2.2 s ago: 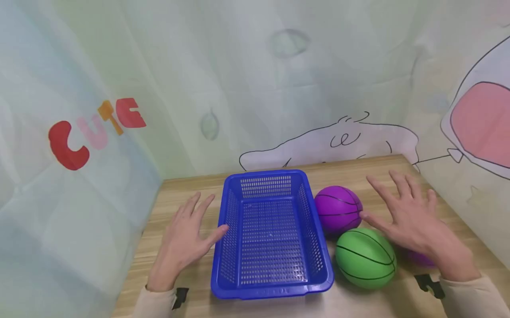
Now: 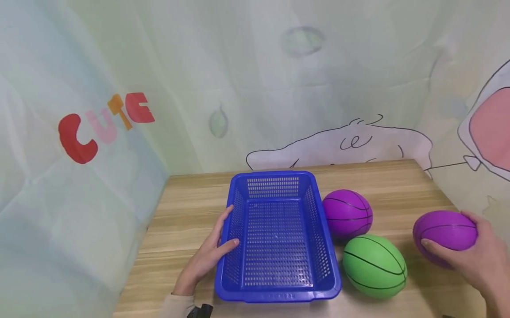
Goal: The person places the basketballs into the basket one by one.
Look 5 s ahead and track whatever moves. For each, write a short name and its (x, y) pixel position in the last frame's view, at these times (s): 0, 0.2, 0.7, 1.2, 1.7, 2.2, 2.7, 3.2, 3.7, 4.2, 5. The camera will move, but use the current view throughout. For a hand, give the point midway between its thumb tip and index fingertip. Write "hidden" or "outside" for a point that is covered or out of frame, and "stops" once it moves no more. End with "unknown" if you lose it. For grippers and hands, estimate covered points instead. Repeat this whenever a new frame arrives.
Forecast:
purple basketball: (445, 238) (435, 216) (357, 206) (305, 228) (289, 244) (290, 250) stops
right hand: (434, 223) (424, 207) (347, 199) (291, 227) (273, 245) (270, 251) (275, 236) (319, 205) (360, 201) (371, 205) (368, 234)

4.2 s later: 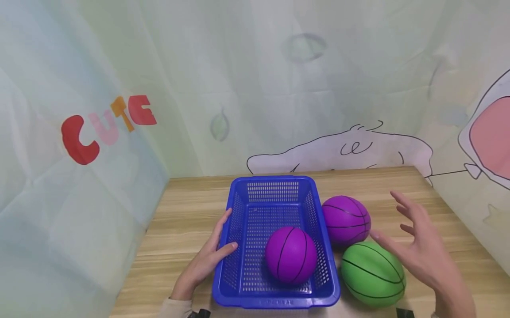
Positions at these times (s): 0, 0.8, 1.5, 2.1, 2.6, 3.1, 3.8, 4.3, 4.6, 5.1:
green basketball: (372, 273) (372, 273) (375, 274) (376, 273) (378, 273) (405, 255) (391, 203) (354, 186) (335, 181) (308, 178)
right hand: (370, 212) (368, 240) (365, 260) (363, 264) (367, 262) (397, 244) (383, 195) (347, 179) (328, 174) (300, 171)

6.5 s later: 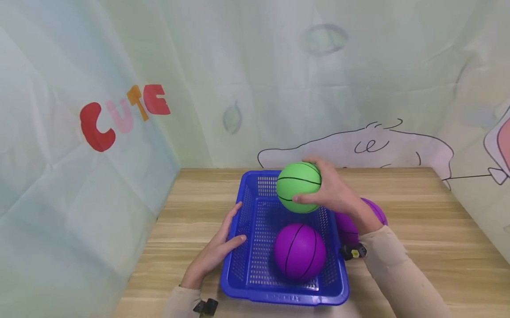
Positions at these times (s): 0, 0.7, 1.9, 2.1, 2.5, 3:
green basketball: (300, 187) (300, 197) (278, 205) stops

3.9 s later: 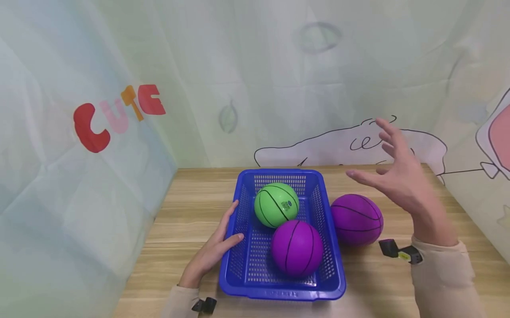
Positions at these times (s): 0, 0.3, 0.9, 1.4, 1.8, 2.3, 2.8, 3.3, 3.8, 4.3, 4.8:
purple basketball: (356, 220) (356, 220) (356, 220) (356, 220) (356, 220) (357, 219) (355, 219) (356, 220) (362, 209) (346, 192) (322, 197)
right hand: (351, 147) (362, 151) (364, 183) (359, 203) (355, 210) (352, 212) (348, 211) (349, 212) (358, 203) (340, 187) (315, 192)

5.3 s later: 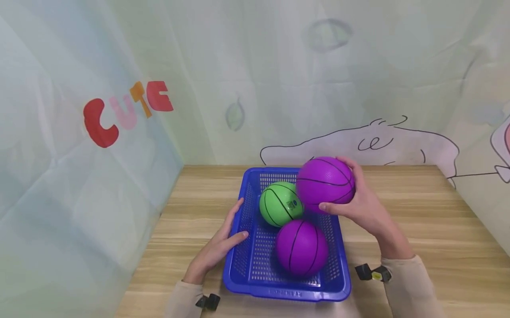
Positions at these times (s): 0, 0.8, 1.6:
purple basketball: (325, 185) (314, 171) (315, 171)
right hand: (318, 180) (307, 165) (312, 160)

